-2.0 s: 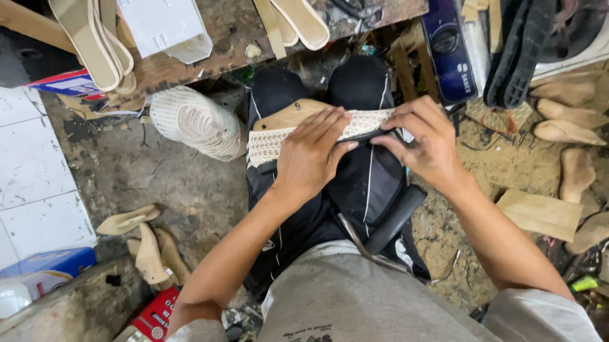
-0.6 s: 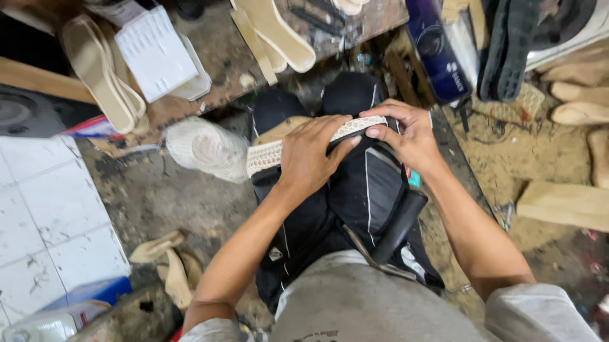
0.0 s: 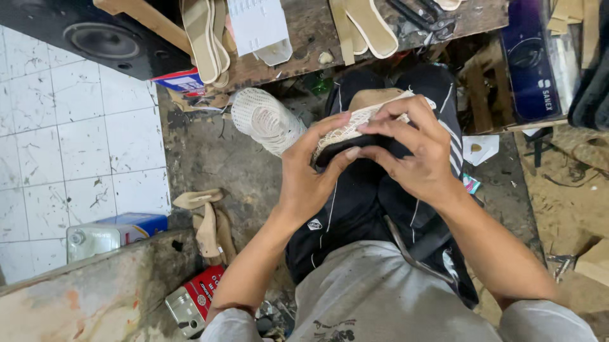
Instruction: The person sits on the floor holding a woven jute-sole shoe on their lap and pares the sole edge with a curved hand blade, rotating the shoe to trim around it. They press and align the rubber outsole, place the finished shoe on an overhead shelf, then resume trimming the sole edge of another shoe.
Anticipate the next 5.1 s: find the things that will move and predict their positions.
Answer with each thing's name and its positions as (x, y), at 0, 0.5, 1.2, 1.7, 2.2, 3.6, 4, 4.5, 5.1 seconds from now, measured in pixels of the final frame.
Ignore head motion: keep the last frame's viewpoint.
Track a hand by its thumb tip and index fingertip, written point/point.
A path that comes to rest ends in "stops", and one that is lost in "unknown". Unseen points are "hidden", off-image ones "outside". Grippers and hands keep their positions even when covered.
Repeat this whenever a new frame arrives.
cream woven shoe with black sole on wooden last: (366, 123) (377, 123) (370, 125) (371, 122) (375, 120) (381, 121) (378, 120) (380, 127) (379, 117)
left hand: (357, 149)/(346, 114) (362, 162)/(358, 130) (355, 161)/(347, 133) (347, 157)/(342, 133) (355, 154)/(350, 131) (386, 145)/(374, 139) (386, 145)/(375, 135) (376, 157)/(370, 144) (384, 142)/(374, 131)
right hand: (361, 152)/(366, 123) (367, 160)/(375, 146) (366, 160)/(371, 149) (367, 161)/(374, 145) (369, 155)/(371, 128) (421, 138)/(412, 98) (412, 146)/(407, 109) (394, 151)/(402, 136) (391, 138)/(399, 111)

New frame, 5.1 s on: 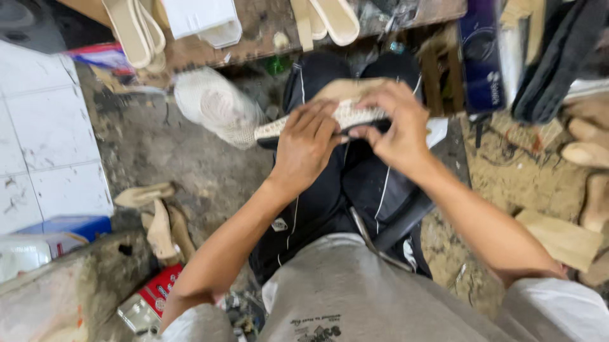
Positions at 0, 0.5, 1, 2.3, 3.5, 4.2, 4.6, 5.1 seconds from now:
cream woven shoe with black sole on wooden last: (341, 112) (341, 118) (341, 117) (346, 126) (303, 118) (300, 137) (334, 173) (341, 185)
cobbler's hammer with black handle: (392, 231) (392, 231) (392, 231) (392, 231) (392, 231) (392, 225) (437, 233) (413, 192)
left hand: (345, 138)/(336, 127) (326, 154)/(324, 145) (327, 149)/(323, 143) (296, 144)/(297, 122) (242, 76)/(306, 60) (248, 83)/(310, 57) (324, 128)/(331, 105) (347, 117)/(367, 126)
right hand: (352, 133)/(361, 107) (343, 151)/(346, 143) (343, 142)/(353, 118) (388, 149)/(382, 107) (341, 210)/(337, 150) (391, 248)/(366, 226) (407, 223)/(424, 213) (407, 180)/(393, 168)

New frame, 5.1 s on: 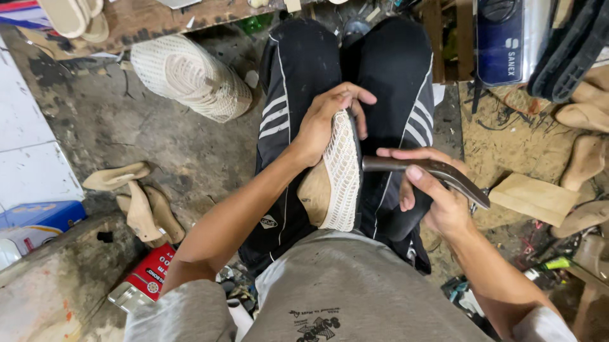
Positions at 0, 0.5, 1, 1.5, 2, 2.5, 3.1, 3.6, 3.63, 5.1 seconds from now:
cream woven shoe with black sole on wooden last: (338, 173) (340, 169) (338, 167) (339, 163) (341, 162) (341, 163) (344, 170) (358, 156) (367, 155) (353, 162)
cobbler's hammer with black handle: (421, 185) (420, 165) (409, 154) (424, 157) (419, 145) (411, 125) (428, 102) (452, 177) (466, 188) (467, 292)
left hand: (344, 93)/(367, 104) (335, 85)/(364, 118) (334, 86)/(363, 121) (337, 86)/(365, 122) (338, 86)/(366, 121) (338, 88)/(368, 122) (343, 96)/(368, 128) (354, 82)/(405, 102) (365, 93)/(418, 105) (428, 166)/(445, 178)
right hand: (413, 170)/(397, 155) (402, 173)/(394, 161) (402, 150)/(391, 144) (397, 162)/(396, 150) (402, 144)/(396, 141) (391, 128)/(384, 119) (384, 134)/(373, 122) (460, 160)/(440, 132) (470, 169)/(451, 139) (460, 245)/(450, 220)

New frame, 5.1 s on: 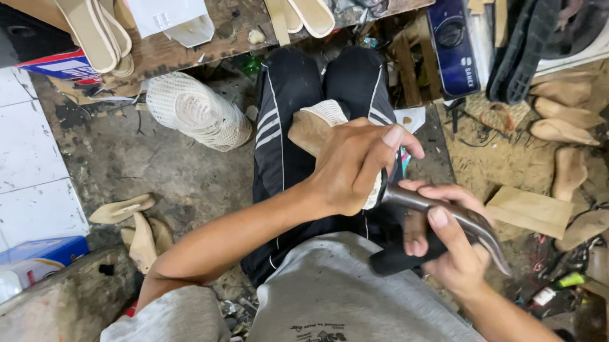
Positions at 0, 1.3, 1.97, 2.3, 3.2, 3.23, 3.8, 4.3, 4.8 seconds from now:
cream woven shoe with black sole on wooden last: (338, 143) (338, 150) (337, 148) (336, 146) (337, 147) (338, 148) (339, 153) (343, 156) (343, 160)
cobbler's hammer with black handle: (436, 226) (428, 240) (429, 234) (426, 229) (418, 204) (422, 207) (416, 187) (418, 175) (417, 162)
left hand: (393, 132)/(414, 153) (347, 163)/(350, 157) (351, 177)/(332, 165) (353, 179)/(331, 167) (355, 185)/(331, 167) (355, 185)/(331, 168) (357, 189)/(332, 172) (358, 195)/(330, 179) (362, 195)/(332, 177)
right hand: (433, 205)/(423, 186) (421, 237)/(412, 219) (409, 226)/(399, 215) (410, 217)/(401, 208) (407, 198)/(396, 189) (404, 202)/(396, 192) (404, 178)/(395, 174) (392, 167)/(387, 164) (392, 158)/(389, 153)

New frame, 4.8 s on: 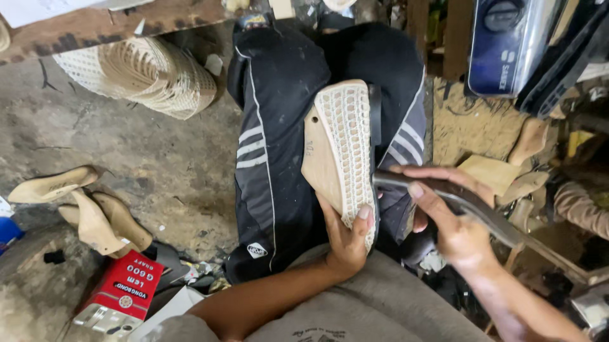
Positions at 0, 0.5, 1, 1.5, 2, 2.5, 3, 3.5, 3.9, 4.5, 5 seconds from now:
cream woven shoe with black sole on wooden last: (344, 160) (347, 161) (340, 150) (334, 202) (334, 204) (339, 197) (340, 200) (342, 199) (343, 198) (346, 199) (341, 207)
cobbler's hammer with black handle: (442, 198) (439, 184) (448, 160) (416, 217) (417, 215) (433, 217) (429, 209) (436, 204) (433, 195) (462, 181) (434, 202)
left hand: (365, 210)/(327, 174) (368, 211)/(325, 179) (366, 192)/(334, 155) (333, 155)/(341, 130) (350, 146)/(354, 136) (358, 158)/(360, 139) (357, 162)/(359, 141) (360, 166)/(362, 144) (359, 168)/(362, 146) (362, 176)/(361, 155) (351, 157)/(358, 147)
right hand: (413, 188)/(407, 174) (415, 170)/(411, 155) (405, 149)/(397, 133) (431, 196)/(400, 185) (411, 202)/(398, 186) (404, 211)/(399, 196) (417, 199)/(404, 184) (422, 194)/(408, 179) (427, 180)/(407, 167) (424, 183)/(412, 169) (425, 187)/(407, 170)

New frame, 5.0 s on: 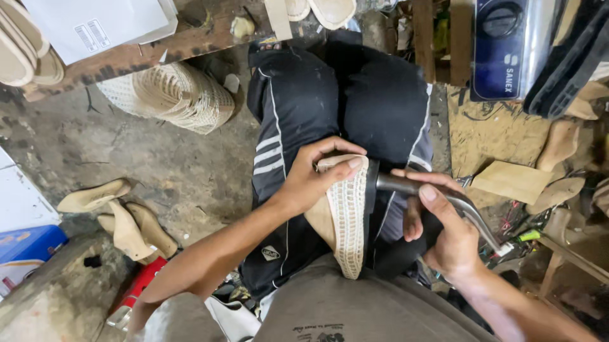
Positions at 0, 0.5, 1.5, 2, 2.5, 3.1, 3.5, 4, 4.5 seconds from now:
cream woven shoe with black sole on wooden last: (346, 214) (343, 208) (409, 221) (383, 242) (375, 225) (367, 222) (362, 222) (346, 194) (344, 162)
cobbler's hammer with black handle: (436, 207) (460, 151) (462, 215) (431, 259) (494, 277) (483, 282) (479, 265) (441, 249) (436, 257)
left hand: (354, 166)/(361, 156) (353, 158)/(359, 150) (407, 208)/(426, 198) (385, 249)/(383, 251) (385, 271)/(390, 268) (381, 286)/(390, 276) (374, 277)/(383, 270) (342, 219)/(308, 175) (342, 196)/(343, 180)
right hand: (426, 192)/(408, 177) (411, 160)/(400, 150) (490, 189)/(469, 170) (446, 246)/(429, 226) (458, 282)/(446, 265) (449, 289)/(440, 271) (443, 273)/(428, 255) (438, 241)/(418, 229) (413, 246)/(406, 235)

